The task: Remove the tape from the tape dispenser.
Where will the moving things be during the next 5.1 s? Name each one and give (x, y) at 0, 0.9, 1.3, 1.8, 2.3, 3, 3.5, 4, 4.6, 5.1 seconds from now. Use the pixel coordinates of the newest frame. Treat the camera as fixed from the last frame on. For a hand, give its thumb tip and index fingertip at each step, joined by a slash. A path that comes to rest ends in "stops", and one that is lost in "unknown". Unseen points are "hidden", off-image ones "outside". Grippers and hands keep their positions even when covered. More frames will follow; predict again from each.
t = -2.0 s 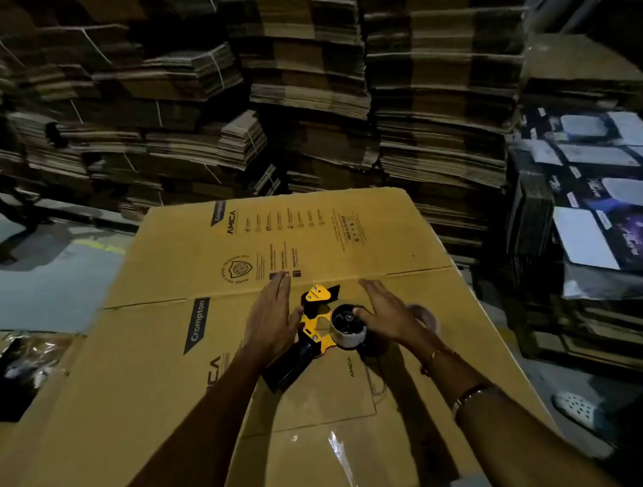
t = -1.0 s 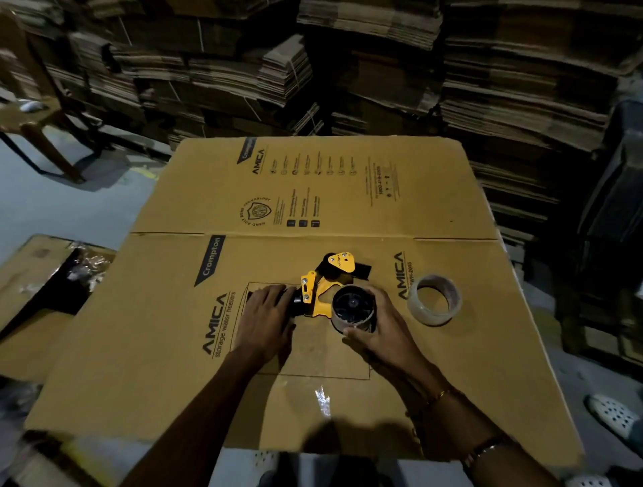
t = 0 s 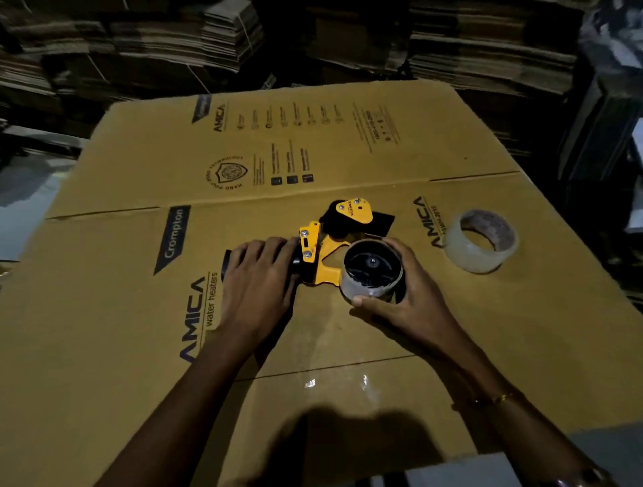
yellow and black tape dispenser: (323, 251) (323, 334) (317, 357) (297, 369) (311, 373) (322, 376) (322, 361) (314, 367) (317, 405) (324, 380)
thin, nearly empty tape roll: (372, 272) (368, 347) (363, 368) (353, 382) (372, 365) (358, 380) (368, 364) (366, 382) (368, 400) (397, 370)
left hand: (295, 270)/(292, 238) (301, 317)/(291, 269) (324, 348)/(287, 290) (304, 347)/(259, 281) (314, 353)/(281, 319) (329, 369)/(310, 317) (379, 385)/(331, 291) (374, 385)/(339, 298) (360, 429)/(345, 350) (327, 360)/(300, 306)
right hand: (355, 301)/(380, 238) (370, 351)/(377, 294) (356, 371)/(370, 319) (356, 392)/(360, 328) (355, 378)/(383, 301) (383, 361)/(373, 321) (343, 378)/(378, 289) (341, 399)/(370, 301) (362, 398)/(367, 337) (402, 368)/(413, 304)

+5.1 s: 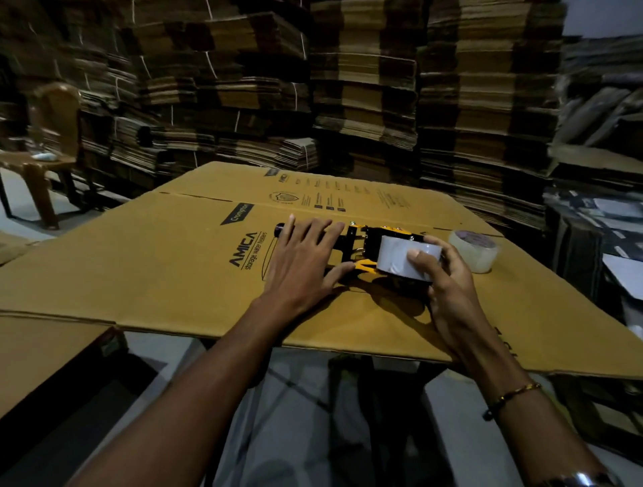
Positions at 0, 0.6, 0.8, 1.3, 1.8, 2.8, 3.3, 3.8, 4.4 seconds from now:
thin, nearly empty tape roll: (408, 259) (400, 273) (394, 279) (395, 279) (400, 282) (396, 273) stops
left hand: (352, 261)/(339, 219) (346, 281)/(352, 241) (347, 284)/(348, 247) (384, 304)/(368, 248) (412, 309)/(370, 280) (406, 311)/(364, 273) (404, 312)/(362, 269) (398, 313)/(368, 269) (399, 314)/(372, 264)
right hand: (412, 254)/(421, 236) (389, 277)/(413, 235) (377, 284)/(408, 233) (375, 287)/(409, 230) (382, 284)/(408, 241) (374, 283)/(406, 238) (371, 292)/(422, 226) (369, 291)/(398, 244) (374, 293)/(394, 249)

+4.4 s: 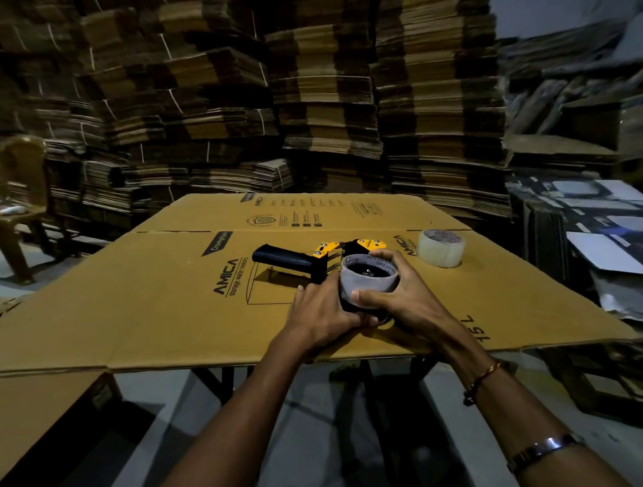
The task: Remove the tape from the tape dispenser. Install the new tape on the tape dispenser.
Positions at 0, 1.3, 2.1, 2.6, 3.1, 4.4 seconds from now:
yellow and black tape dispenser: (329, 260) (331, 258) (329, 257) (332, 258) (323, 258) (311, 242)
thin, nearly empty tape roll: (369, 280) (369, 275) (365, 275) (370, 268) (429, 254) (452, 280)
left hand: (377, 315)/(348, 272) (376, 315)/(352, 266) (373, 319)/(351, 269) (372, 316)/(352, 267) (363, 304)/(332, 259) (366, 277)/(359, 265)
right hand: (351, 299)/(365, 256) (349, 290)/(370, 249) (343, 299)/(372, 246) (351, 282)/(378, 241) (435, 246)/(421, 246) (442, 255)/(447, 237)

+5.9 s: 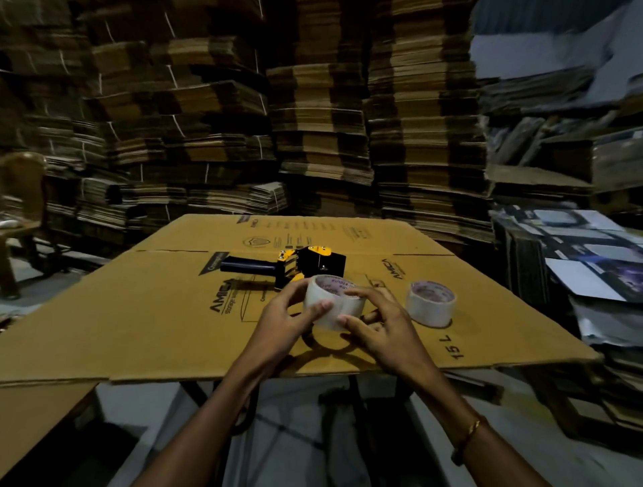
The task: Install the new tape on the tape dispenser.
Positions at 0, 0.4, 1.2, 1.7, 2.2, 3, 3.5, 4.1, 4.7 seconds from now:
left hand: (328, 300)/(321, 277) (322, 290)/(323, 288) (334, 306)/(320, 280) (331, 298)/(314, 275) (331, 307)/(317, 275) (327, 305)/(309, 273) (329, 307)/(308, 276) (335, 316)/(314, 276) (337, 319)/(317, 274)
right hand: (340, 316)/(344, 292) (344, 301)/(351, 280) (342, 313)/(355, 286) (341, 316)/(354, 284) (347, 309)/(357, 283) (351, 310)/(354, 283) (348, 315)/(353, 277) (352, 308)/(358, 288) (358, 306)/(362, 296)

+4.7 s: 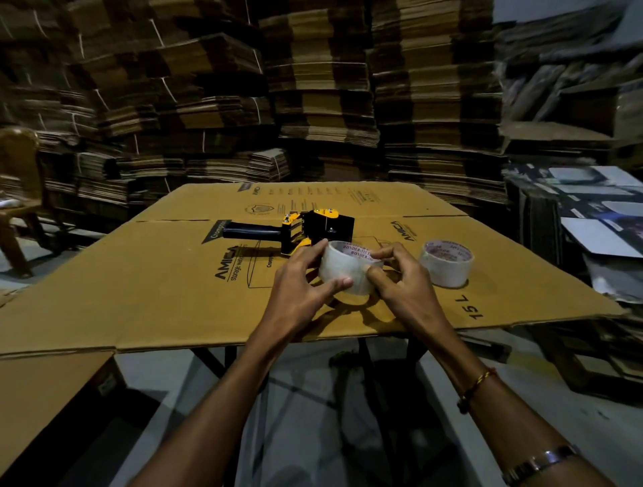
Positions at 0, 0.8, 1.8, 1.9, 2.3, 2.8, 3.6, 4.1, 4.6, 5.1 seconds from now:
full clear tape roll: (351, 267) (345, 263) (338, 268) (339, 267) (338, 268) (337, 266) (340, 270) (337, 270) (336, 267) (332, 263)
left hand: (348, 280)/(325, 234) (338, 269)/(316, 234) (347, 275)/(318, 240) (345, 275)/(317, 239) (340, 275)/(326, 243) (338, 269)/(321, 241) (349, 289)/(320, 237) (348, 286)/(317, 239) (346, 279)/(319, 237) (343, 269)/(314, 234)
right hand: (370, 266)/(374, 256) (360, 275)/(365, 241) (371, 261)/(364, 249) (370, 259)/(363, 249) (374, 257)/(365, 252) (355, 275)/(355, 243) (365, 273)/(354, 254) (369, 267)/(354, 256) (368, 263)/(354, 247) (355, 275)/(353, 233)

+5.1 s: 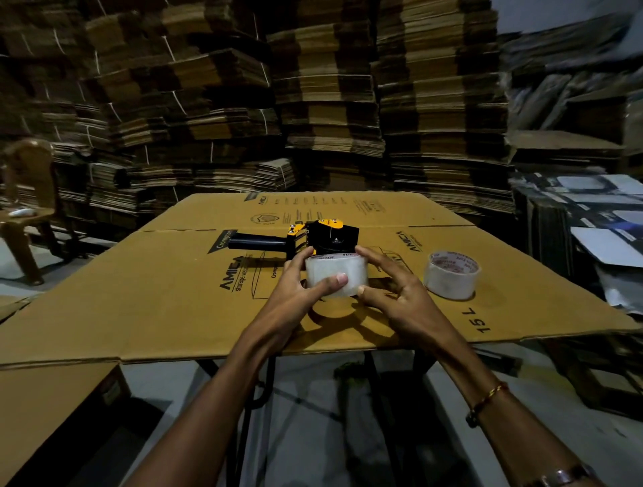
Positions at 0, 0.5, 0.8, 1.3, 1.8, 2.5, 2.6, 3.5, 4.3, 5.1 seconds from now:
full clear tape roll: (337, 274) (340, 276) (342, 277) (344, 279) (340, 275) (360, 277) (352, 278) (357, 276) (359, 277) (374, 282)
left hand: (347, 281)/(318, 245) (344, 279)/(316, 244) (343, 280)/(316, 246) (342, 290)/(325, 252) (347, 283)/(317, 245) (350, 277)/(346, 261) (350, 275)/(334, 259) (322, 271)/(323, 278) (321, 272)/(323, 272) (361, 287)/(356, 289)
right hand: (359, 287)/(357, 245) (360, 286)/(360, 249) (370, 278)/(364, 254) (376, 269)/(366, 262) (354, 284)/(364, 250) (377, 259)/(376, 252) (368, 268)/(371, 250) (360, 283)/(380, 242) (360, 284)/(383, 238) (405, 257)/(405, 256)

